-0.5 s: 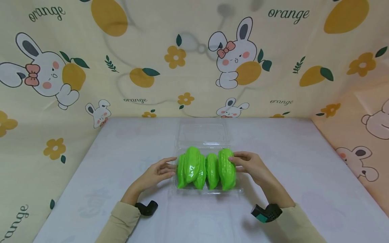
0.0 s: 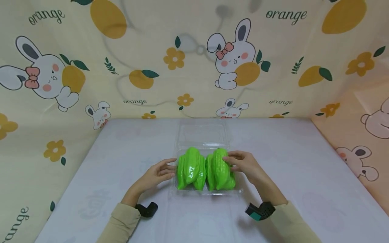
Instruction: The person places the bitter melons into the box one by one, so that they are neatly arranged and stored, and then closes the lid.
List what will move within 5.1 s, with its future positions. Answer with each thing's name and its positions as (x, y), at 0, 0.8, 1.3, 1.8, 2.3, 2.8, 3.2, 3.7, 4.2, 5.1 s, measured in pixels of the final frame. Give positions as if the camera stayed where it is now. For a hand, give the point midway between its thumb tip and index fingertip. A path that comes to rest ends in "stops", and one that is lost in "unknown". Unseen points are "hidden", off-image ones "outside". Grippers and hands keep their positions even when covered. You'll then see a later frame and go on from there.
green bitter melon: (221, 168) (211, 167) (209, 166) stops
left hand: (179, 166) (179, 167) (179, 167) (179, 167) (179, 166) (179, 166) (178, 165) (174, 154) (175, 144) (179, 141)
right hand: (228, 156) (218, 153) (216, 154) (214, 154) (213, 154) (216, 153) (225, 151) (235, 145) (237, 141) (236, 141)

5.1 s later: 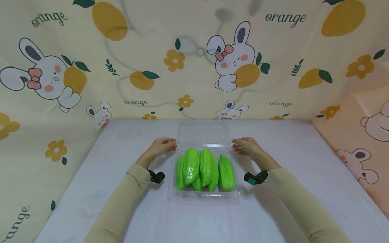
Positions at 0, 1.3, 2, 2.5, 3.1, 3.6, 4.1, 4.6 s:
left hand: (179, 142) (182, 142) (181, 141) (181, 141) (181, 140) (181, 141) (181, 141) (179, 132)
right hand: (236, 142) (233, 142) (234, 141) (235, 141) (235, 140) (237, 135) (240, 125) (241, 125)

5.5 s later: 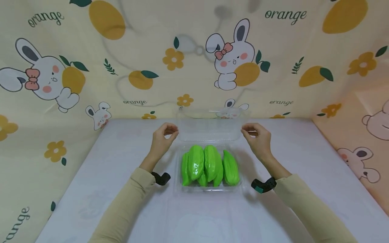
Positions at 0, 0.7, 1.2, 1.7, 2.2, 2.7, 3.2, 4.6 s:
left hand: (181, 130) (178, 123) (178, 126) (179, 131) (178, 138) (178, 146) (178, 153) (178, 163)
right hand: (246, 128) (246, 131) (249, 129) (251, 131) (251, 138) (252, 146) (252, 152) (255, 164)

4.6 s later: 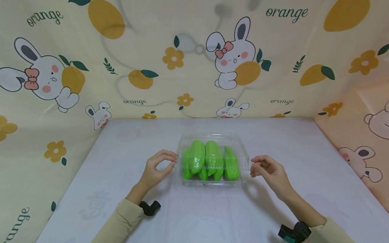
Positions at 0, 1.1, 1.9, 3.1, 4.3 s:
left hand: (179, 163) (181, 172) (181, 174) (183, 182) (183, 180)
right hand: (256, 164) (253, 173) (250, 176) (246, 184) (245, 179)

